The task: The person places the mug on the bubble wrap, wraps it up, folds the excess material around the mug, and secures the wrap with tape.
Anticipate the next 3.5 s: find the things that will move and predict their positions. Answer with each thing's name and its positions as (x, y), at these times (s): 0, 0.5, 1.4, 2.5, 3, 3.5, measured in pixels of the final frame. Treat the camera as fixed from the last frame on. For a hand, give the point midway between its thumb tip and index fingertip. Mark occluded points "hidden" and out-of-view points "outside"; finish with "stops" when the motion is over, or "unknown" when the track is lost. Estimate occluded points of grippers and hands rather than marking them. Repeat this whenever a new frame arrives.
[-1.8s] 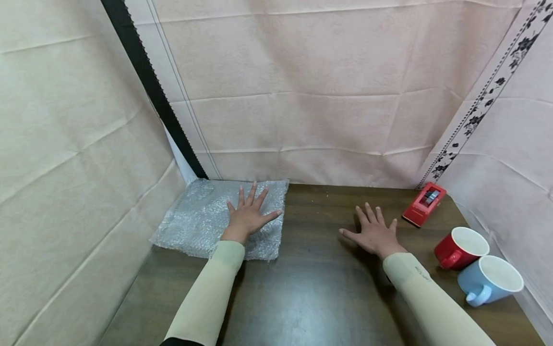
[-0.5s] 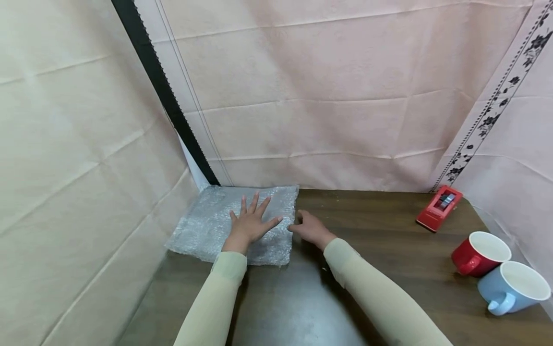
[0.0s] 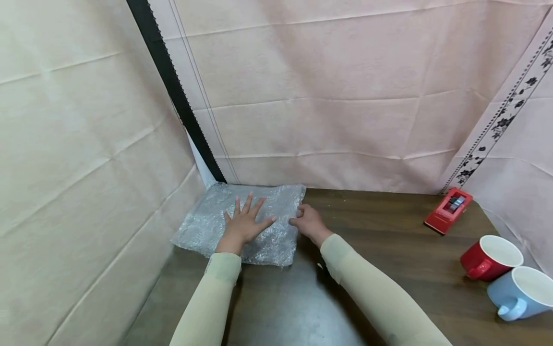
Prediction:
clear bubble wrap sheet: (245, 221) (251, 220) (313, 224) (347, 226) stops
left hand: (268, 207) (254, 207) (230, 217) (227, 225) (228, 224) (312, 230)
right hand: (292, 213) (302, 202) (364, 214) (369, 227) (377, 231) (377, 231)

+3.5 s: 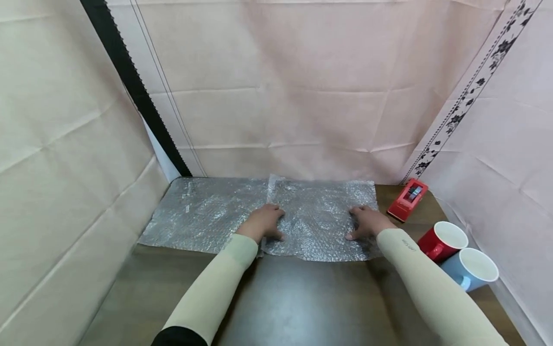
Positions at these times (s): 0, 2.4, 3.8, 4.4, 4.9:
red mug: (442, 241) (431, 233) (328, 208) stops
left hand: (284, 225) (283, 225) (284, 226) (284, 224) (272, 241)
right hand: (347, 223) (424, 217) (326, 201) stops

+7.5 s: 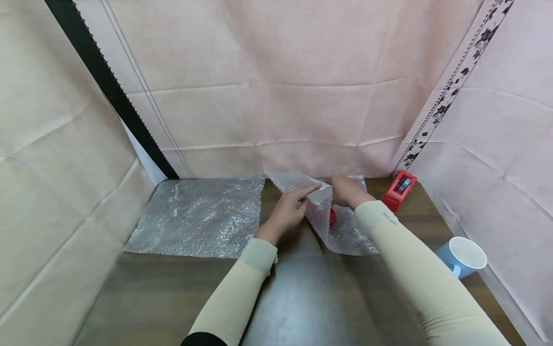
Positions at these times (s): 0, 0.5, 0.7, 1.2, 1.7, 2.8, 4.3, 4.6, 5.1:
clear bubble wrap sheet: (328, 211) (327, 211) (329, 211) (329, 211) (334, 212) (328, 212) (326, 211) (322, 211) (313, 206)
left hand: (313, 192) (310, 196) (313, 199) (313, 201) (320, 207) (320, 204) (311, 204) (287, 198) (271, 199)
right hand: (323, 194) (324, 196) (328, 182) (324, 200) (348, 176) (325, 194) (318, 199) (316, 200) (311, 196)

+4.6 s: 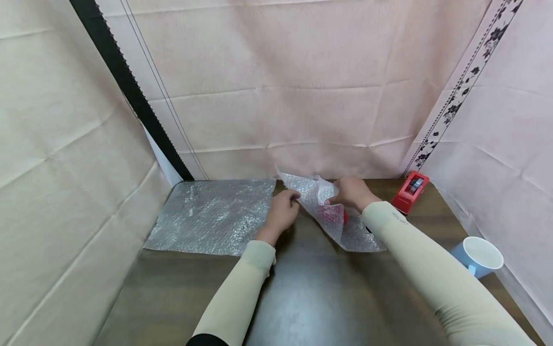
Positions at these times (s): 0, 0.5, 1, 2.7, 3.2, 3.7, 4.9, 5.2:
left hand: (298, 197) (282, 199) (293, 191) (325, 199) (325, 201) (325, 200) (323, 196) (317, 196)

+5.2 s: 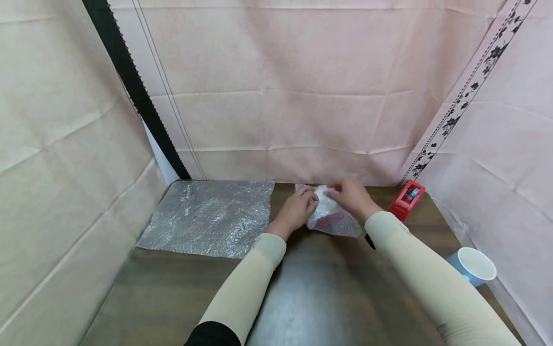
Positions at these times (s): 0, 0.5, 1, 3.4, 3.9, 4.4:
right hand: (326, 192) (329, 202) (317, 203) (404, 195) (400, 197) (394, 205)

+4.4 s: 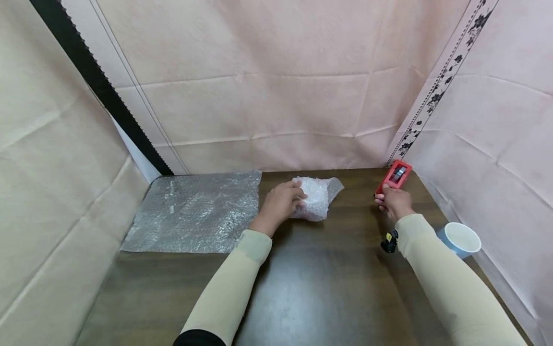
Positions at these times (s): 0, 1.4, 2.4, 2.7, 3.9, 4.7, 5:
piece of clear tape: (387, 188) (386, 191) (384, 195) (383, 197) (330, 166) (305, 174) (306, 172)
right hand: (383, 188) (383, 189) (380, 196) (379, 196) (324, 168) (301, 175) (302, 173)

